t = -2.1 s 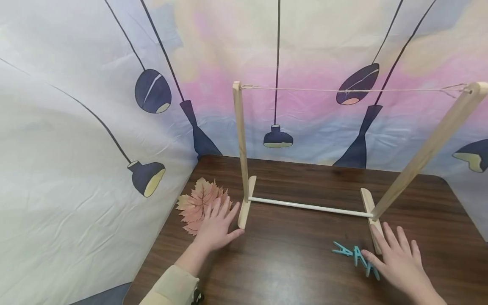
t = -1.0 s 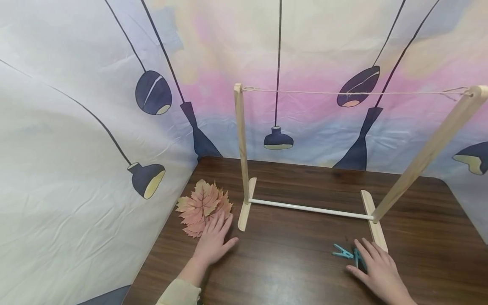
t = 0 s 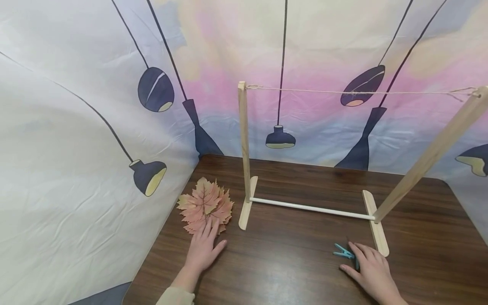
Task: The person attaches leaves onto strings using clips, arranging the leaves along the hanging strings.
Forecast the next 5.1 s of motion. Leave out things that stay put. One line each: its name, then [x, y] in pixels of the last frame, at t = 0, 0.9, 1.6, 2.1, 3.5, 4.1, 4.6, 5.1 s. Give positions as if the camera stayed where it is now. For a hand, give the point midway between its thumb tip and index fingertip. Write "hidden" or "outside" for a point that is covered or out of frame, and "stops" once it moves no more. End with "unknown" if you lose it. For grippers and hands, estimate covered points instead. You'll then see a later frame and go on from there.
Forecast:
left hand: [215, 231] [203, 229] [200, 232] [201, 235] [185, 228] [169, 214] [172, 207] [177, 204]
right hand: [339, 257] [336, 256] [335, 255] [333, 255] stops

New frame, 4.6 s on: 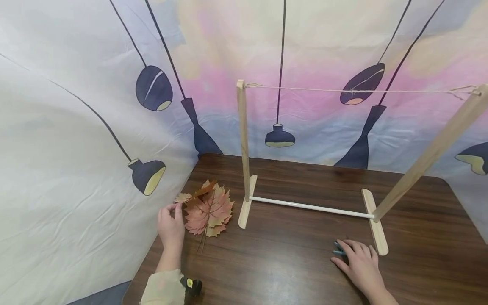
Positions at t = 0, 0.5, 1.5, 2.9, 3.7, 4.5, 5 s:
orange-red maple leaf: [198, 194] [201, 194] [205, 200] [221, 211] [239, 209] [253, 205] [259, 210]
turquoise plastic clothespin: [339, 248] [340, 250] [340, 249] [345, 243] [344, 234] [339, 223] [332, 221]
left hand: [171, 206] [176, 203] [178, 196] [211, 192] [227, 182] [240, 178] [248, 187]
right hand: [329, 251] [330, 253] [331, 249] [333, 239] [331, 231] [328, 221] [323, 220]

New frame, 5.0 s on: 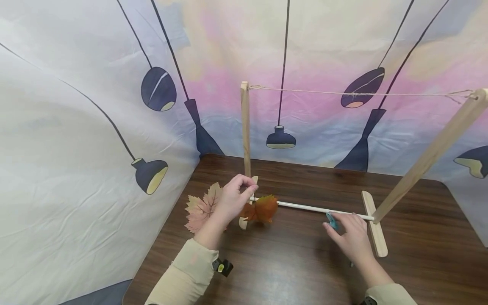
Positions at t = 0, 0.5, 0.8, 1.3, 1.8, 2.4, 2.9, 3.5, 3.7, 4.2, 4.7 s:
orange-red maple leaf: [260, 210] [263, 206] [263, 205] [267, 211] [270, 207] [268, 209] [269, 206] [282, 210] [287, 203] [289, 195] [279, 207]
turquoise plastic clothespin: [332, 221] [333, 222] [333, 223] [330, 224] [331, 222] [324, 221] [312, 216] [294, 218] [291, 221] [290, 221] [291, 213]
left hand: [249, 187] [251, 192] [251, 191] [255, 191] [258, 184] [259, 183] [262, 184] [269, 188] [272, 189] [279, 189] [280, 179]
right hand: [323, 220] [323, 222] [324, 223] [321, 224] [322, 221] [315, 220] [302, 217] [284, 220] [281, 222] [280, 222] [281, 215]

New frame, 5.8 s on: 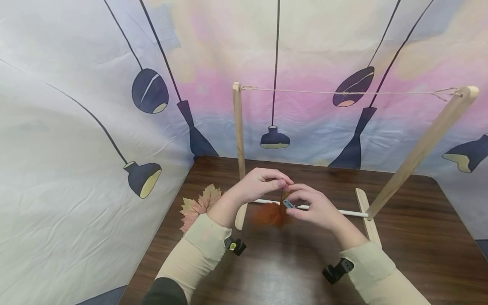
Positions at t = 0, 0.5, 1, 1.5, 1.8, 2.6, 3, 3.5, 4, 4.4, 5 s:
orange-red maple leaf: [271, 214] [281, 211] [285, 210] [285, 209] [284, 207] [278, 201] [278, 199] [281, 190] [280, 185] [280, 182] [280, 178]
turquoise plastic clothespin: [290, 205] [290, 205] [292, 202] [294, 198] [297, 194] [297, 175] [297, 166] [296, 160] [297, 150] [299, 147] [301, 137]
left hand: [283, 184] [282, 183] [279, 183] [279, 181] [277, 179] [271, 171] [271, 164] [271, 154] [273, 150] [275, 146] [279, 145]
right hand: [282, 208] [283, 209] [285, 205] [287, 201] [290, 194] [290, 171] [291, 162] [290, 157] [292, 146] [293, 138] [296, 127]

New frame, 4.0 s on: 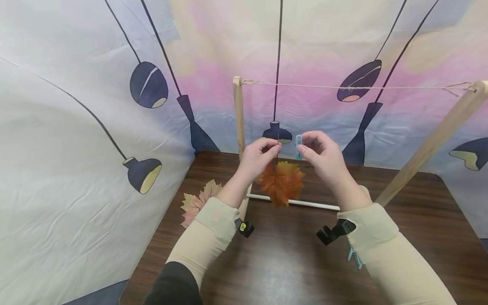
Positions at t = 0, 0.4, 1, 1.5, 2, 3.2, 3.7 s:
orange-red maple leaf: [281, 182] [281, 179] [282, 176] [283, 168] [281, 158] [280, 153] [279, 152]
turquoise plastic clothespin: [300, 147] [302, 143] [304, 134] [305, 123] [302, 112] [296, 88] [297, 68]
left hand: [275, 146] [276, 143] [281, 142] [281, 131] [279, 122] [280, 111] [279, 106]
right hand: [294, 143] [296, 134] [299, 124] [299, 112] [296, 103] [291, 75] [295, 54]

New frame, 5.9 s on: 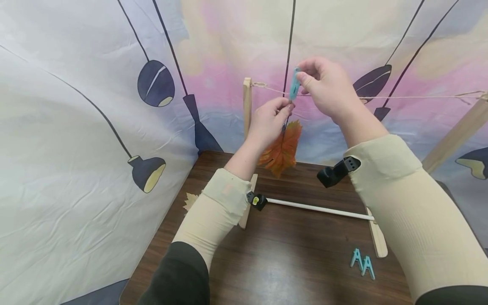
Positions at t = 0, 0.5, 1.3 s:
right hand: [292, 71] [290, 71] [307, 78]

